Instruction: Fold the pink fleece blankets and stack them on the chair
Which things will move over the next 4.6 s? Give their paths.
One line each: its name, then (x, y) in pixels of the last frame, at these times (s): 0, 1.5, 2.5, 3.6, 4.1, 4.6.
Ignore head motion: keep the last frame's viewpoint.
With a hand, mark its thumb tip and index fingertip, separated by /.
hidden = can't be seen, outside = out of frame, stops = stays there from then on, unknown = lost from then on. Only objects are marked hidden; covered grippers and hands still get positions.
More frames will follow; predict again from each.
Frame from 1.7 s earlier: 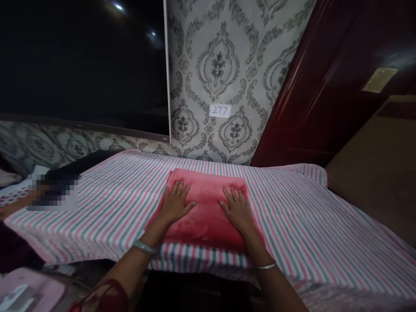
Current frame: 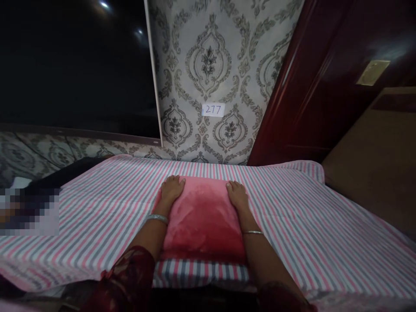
left hand: (183, 180)/(179, 179) (201, 256)/(210, 235) (183, 254)/(181, 229) (234, 211)/(239, 205) (234, 188)/(236, 180) (235, 186)/(232, 176)
right hand: (228, 184)/(228, 181) (197, 187)/(196, 179) (168, 185)/(169, 178) (217, 237)/(211, 218) (219, 239)/(213, 217) (219, 235)/(214, 215)

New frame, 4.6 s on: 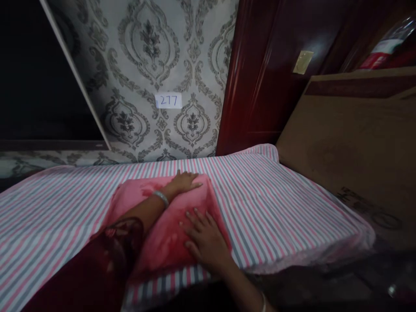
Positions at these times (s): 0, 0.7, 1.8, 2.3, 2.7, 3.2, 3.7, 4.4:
folded pink fleece blanket: (166, 222) (166, 222) (168, 215) (162, 203) (170, 226) (166, 228) stops
left hand: (201, 183)/(199, 173) (143, 239)/(148, 217) unknown
right hand: (185, 244)/(178, 223) (211, 234)/(206, 216) (215, 214)/(211, 209) (219, 200)/(218, 177) (221, 231)/(220, 213) (174, 227)/(164, 213) (162, 204)/(161, 190) (157, 203)/(156, 190)

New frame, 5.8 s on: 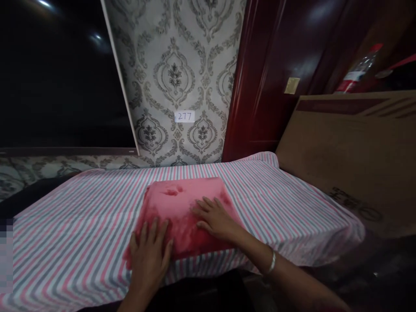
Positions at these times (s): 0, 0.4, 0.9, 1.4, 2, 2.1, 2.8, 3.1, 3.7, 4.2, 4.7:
left hand: (168, 239)/(169, 221) (216, 200)/(220, 193) (216, 192)/(218, 181) (218, 192)/(218, 180) (199, 203)/(204, 193) (196, 197)/(200, 188) (193, 191)/(193, 182) (182, 213)/(182, 197) (161, 229)/(161, 215) (147, 251)/(144, 232) (138, 249)/(144, 232)
right hand: (195, 224)/(190, 209) (205, 232)/(199, 216) (208, 233)/(201, 214) (209, 232)/(201, 216) (187, 239)/(178, 224) (188, 239)/(178, 225) (188, 237)/(179, 224) (199, 225)/(191, 214) (222, 219)/(218, 208) (234, 241)/(230, 220) (190, 233)/(185, 225)

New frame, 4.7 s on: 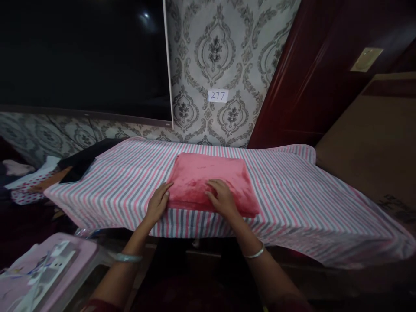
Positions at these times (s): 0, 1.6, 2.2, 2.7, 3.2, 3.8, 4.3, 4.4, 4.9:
folded pink fleece blanket: (209, 180) (209, 180) (209, 179) (219, 173) (210, 186) (207, 172) (206, 178) stops
left hand: (168, 192)/(172, 184) (173, 211)/(172, 191) (164, 192)/(173, 179) (171, 117)/(170, 119) (188, 153)/(182, 158) (184, 142)/(181, 141) (197, 157)/(195, 152) stops

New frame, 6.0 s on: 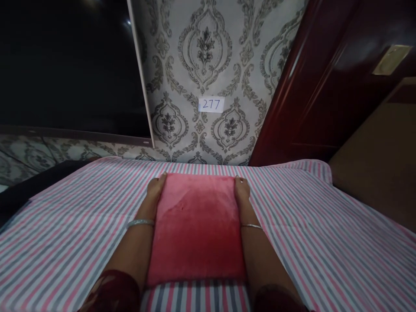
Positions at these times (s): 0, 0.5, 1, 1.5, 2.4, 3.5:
folded pink fleece blanket: (197, 223) (196, 223) (198, 222) (201, 220) (202, 238) (204, 241)
left hand: (166, 173)/(164, 181) (161, 175)/(162, 173) (160, 175)/(159, 176) (164, 164)/(161, 158) (124, 276)/(139, 252) (145, 233)/(143, 241)
right hand: (237, 175)/(237, 177) (234, 176)/(233, 177) (237, 176)/(238, 178) (242, 165)/(243, 163) (286, 277)/(276, 257) (272, 242)/(270, 228)

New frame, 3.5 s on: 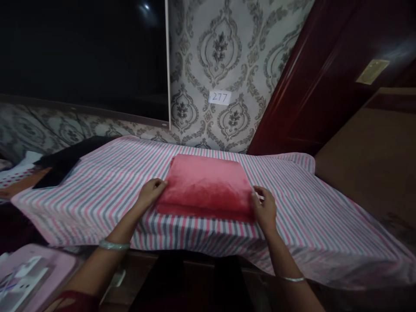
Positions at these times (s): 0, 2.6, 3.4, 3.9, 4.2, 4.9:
folded pink fleece blanket: (208, 185) (202, 191) (202, 191) (203, 186) (204, 185) hidden
left hand: (168, 182)/(165, 188) (171, 154)/(171, 157) unknown
right hand: (252, 193)/(253, 188) (243, 162)/(238, 165) (238, 161)/(237, 166) (239, 170)/(238, 176) (243, 178)/(240, 181) unknown

